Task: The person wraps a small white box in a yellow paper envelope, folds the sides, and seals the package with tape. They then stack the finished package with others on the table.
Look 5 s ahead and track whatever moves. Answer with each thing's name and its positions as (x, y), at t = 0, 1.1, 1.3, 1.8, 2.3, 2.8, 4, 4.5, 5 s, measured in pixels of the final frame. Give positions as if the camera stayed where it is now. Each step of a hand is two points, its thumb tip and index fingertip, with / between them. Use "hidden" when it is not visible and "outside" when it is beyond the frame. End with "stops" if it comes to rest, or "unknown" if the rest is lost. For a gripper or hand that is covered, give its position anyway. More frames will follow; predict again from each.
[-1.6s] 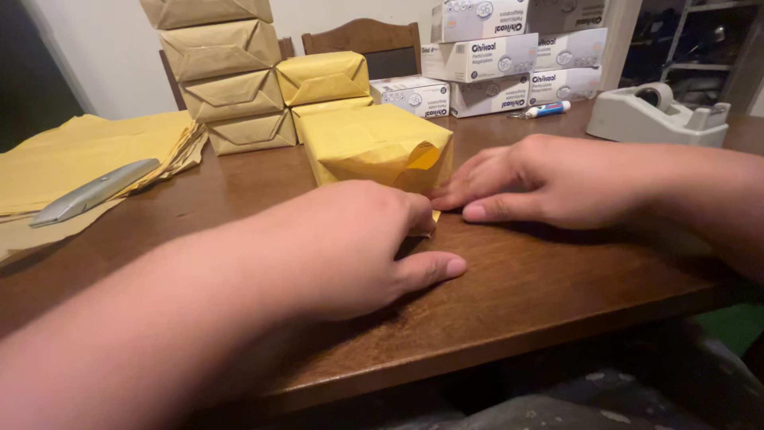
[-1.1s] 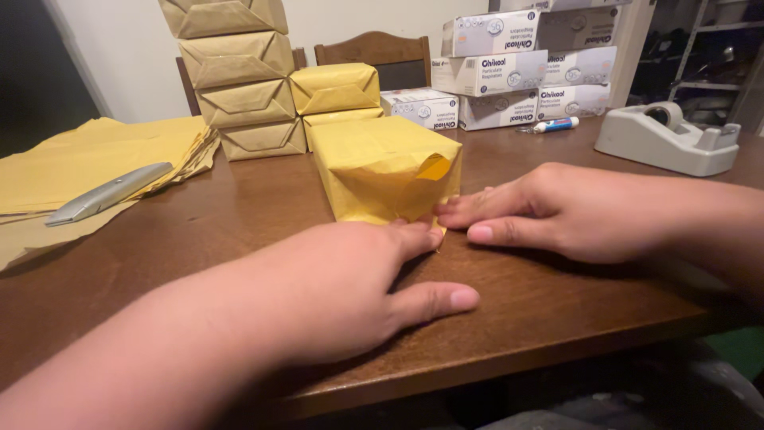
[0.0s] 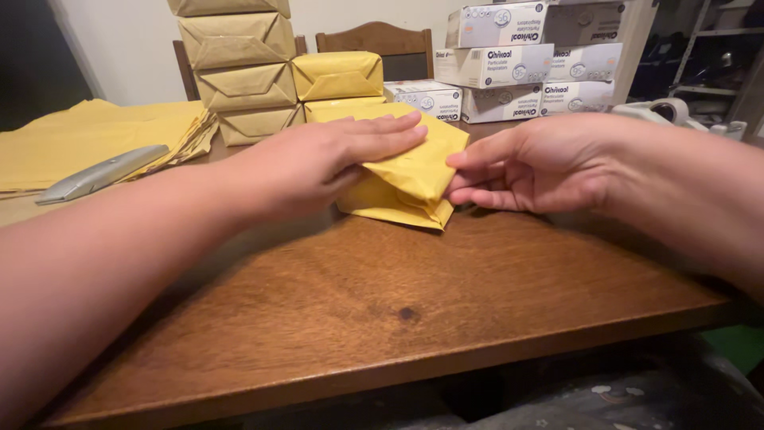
yellow paper-wrapped box: (406, 167) (413, 142) (410, 155) (401, 153) (410, 154) (393, 137) (387, 132) (392, 131) (396, 131)
left hand: (367, 171)/(427, 131) (399, 208)/(400, 195) (397, 150)/(407, 94) (397, 193)/(392, 125) (391, 196)/(396, 128) (432, 241)/(435, 203) (422, 214)/(410, 207) (424, 195)/(397, 201) (419, 209)/(399, 207)
right hand: (452, 158)/(449, 166) (439, 185)/(461, 185) (435, 186)/(460, 191) (448, 163)/(492, 135) (427, 190)/(429, 114) (436, 191)/(428, 111) (455, 211)/(454, 203) (436, 188)/(449, 198) (430, 202)/(457, 194)

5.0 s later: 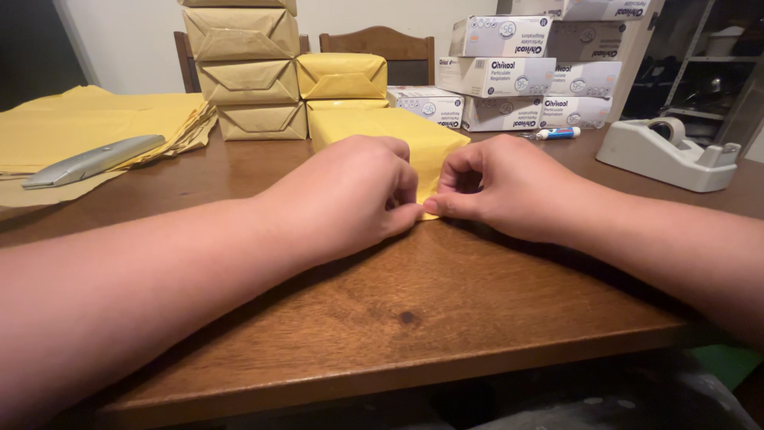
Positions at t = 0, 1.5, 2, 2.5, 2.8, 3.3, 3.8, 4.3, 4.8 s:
yellow paper-wrapped box: (400, 137) (395, 152) (397, 153) (402, 150) (419, 152) (443, 145) stops
left hand: (417, 215)/(397, 211) (398, 175)/(418, 143) (392, 204)/(403, 136) (392, 180)/(407, 135) (404, 172)/(419, 133) (436, 160)/(453, 137) stops
right hand: (427, 209)/(454, 203) (427, 172)/(453, 152) (428, 164)/(414, 126) (424, 166)/(412, 125) (556, 87)/(549, 78) (702, 141)/(711, 159) (708, 139)/(713, 152) (728, 129)/(716, 141) (717, 152)/(696, 138)

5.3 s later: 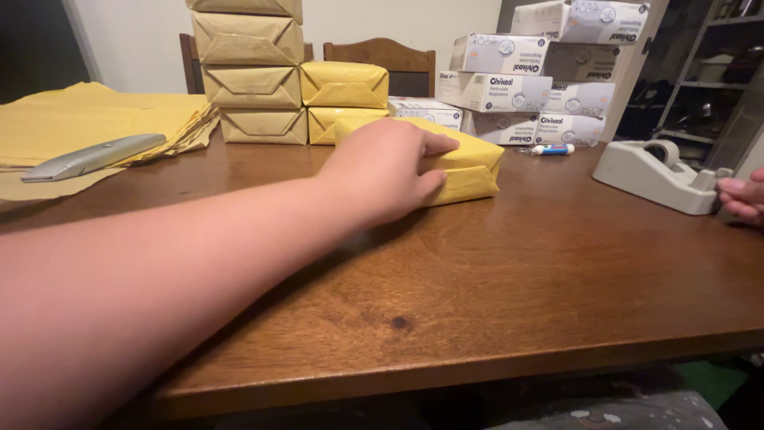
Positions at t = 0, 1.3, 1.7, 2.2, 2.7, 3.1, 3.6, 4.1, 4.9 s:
yellow paper-wrapped box: (444, 155) (429, 158) (428, 161) (428, 158) (431, 159) (428, 161) (423, 156) (432, 126) (432, 105)
piece of clear tape: (720, 185) (450, 169) (445, 169) (444, 168) (449, 167) (455, 172) hidden hidden hidden
left hand: (440, 176)/(449, 147) (440, 177)/(448, 146) (442, 176)/(449, 149) (437, 176)/(446, 148) (434, 179)/(447, 153) (384, 110)/(384, 136) (418, 146)/(389, 127) (430, 192)/(367, 86) (373, 120)/(398, 57)
right hand: (715, 176)/(746, 173) (467, 158)/(484, 147) (454, 154)/(485, 145) (449, 159)/(489, 156) (459, 158)/(489, 162) (502, 124)/(478, 164) (466, 149)/(458, 152) (461, 200)/(477, 108) (457, 156)/(462, 88)

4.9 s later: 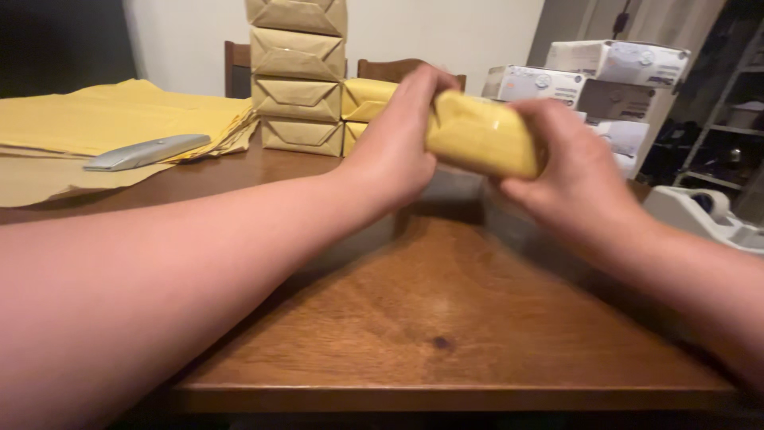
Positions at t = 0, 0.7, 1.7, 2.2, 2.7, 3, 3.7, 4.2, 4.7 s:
yellow paper-wrapped box: (480, 134) (371, 57) (381, 62) stops
white respirator box: (455, 140) (455, 140) (455, 140) (434, 143) (427, 143) (429, 143) (492, 183) (480, 175) (475, 173)
left hand: (420, 143)/(452, 87) (418, 161)/(390, 68) (418, 193)/(401, 129) (425, 202)/(413, 135) (424, 205)/(412, 139) (427, 207)/(415, 140) (445, 201)/(436, 132) (450, 200)/(434, 145) (452, 188)/(434, 139)
right hand: (499, 184)/(510, 120) (389, 84)/(389, 41) (441, 177)/(431, 161) (450, 160)/(440, 123) (435, 165)/(429, 130) (433, 162)/(430, 132) (488, 119)/(493, 108) (480, 181)/(471, 147) (475, 181)/(465, 143)

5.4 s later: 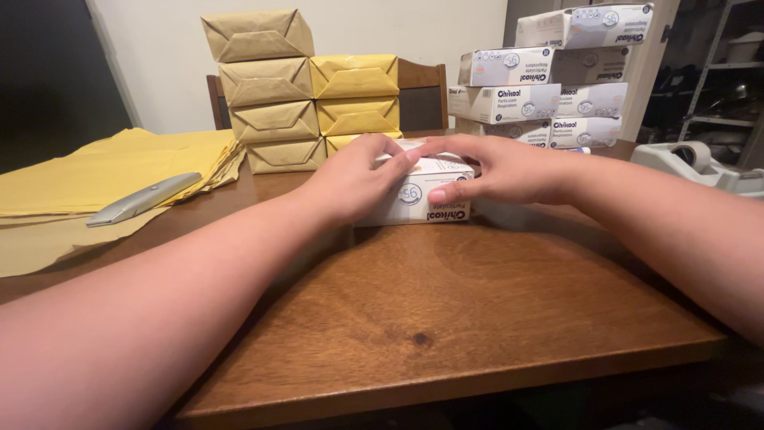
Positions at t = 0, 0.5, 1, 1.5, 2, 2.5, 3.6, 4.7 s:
white respirator box: (418, 188) (415, 188) (401, 186) (338, 214) (338, 214) (338, 214) (338, 214) (369, 181)
yellow paper sheet: (117, 164) (117, 164) (117, 164) (117, 164) (117, 164) outside (32, 121) (170, 272)
silver utility knife: (144, 198) (144, 198) (144, 198) (124, 186) outside outside outside hidden
left hand: (415, 157)/(399, 163) (414, 157)/(398, 161) (172, 138)/(158, 124) (115, 205)/(97, 188) (32, 148)/(4, 168) (0, 126)/outside outside (85, 147)/(31, 149)
right hand: (431, 201)/(412, 162) (430, 200)/(413, 161) (420, 201)/(411, 159) (157, 206)/(145, 186) (108, 171)/(114, 167) (116, 169)/(119, 168) (168, 50)/(181, 61) (375, 215)/(353, 149)

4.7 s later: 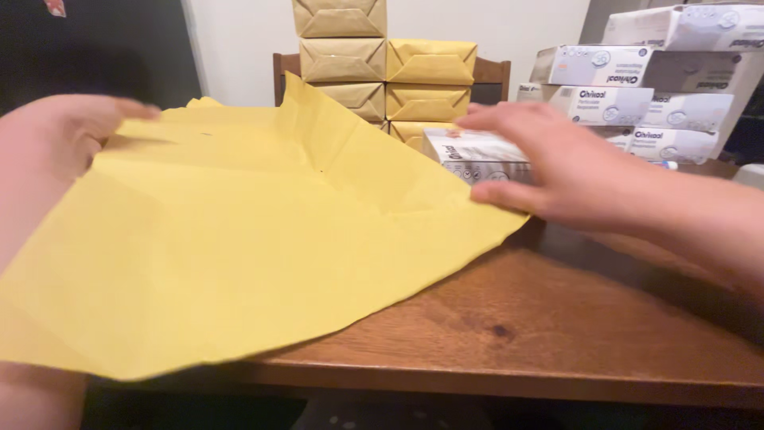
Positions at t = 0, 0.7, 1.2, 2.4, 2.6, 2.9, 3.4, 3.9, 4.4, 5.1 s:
white respirator box: (475, 159) (585, 172) (661, 110) (549, 196) (518, 196) (512, 196) (523, 196) (546, 198) (545, 199) (554, 200)
yellow paper sheet: (263, 227) (351, 236) (421, 227) (402, 199) (402, 199) (402, 199) (402, 199) (442, 219) (424, 224) (429, 224)
left hand: (201, 103)/(156, 101) (220, 142)/(185, 104) (370, 284)/(386, 238) (534, 257)/(461, 150) (501, 248)/(451, 155) (386, 217)/(328, 150) (284, 219)/(231, 178) (265, 211)/(253, 214) (225, 219)/(182, 209) (202, 225)/(170, 200)
right hand: (481, 194)/(466, 124) (592, 179)/(598, 145) (700, 70)/(680, 72) (594, 234)/(589, 173) (580, 249)/(572, 168) (557, 266)/(570, 163) (582, 251)/(586, 172) (609, 251)/(611, 171) (613, 251)/(609, 172) (663, 290)/(671, 209)

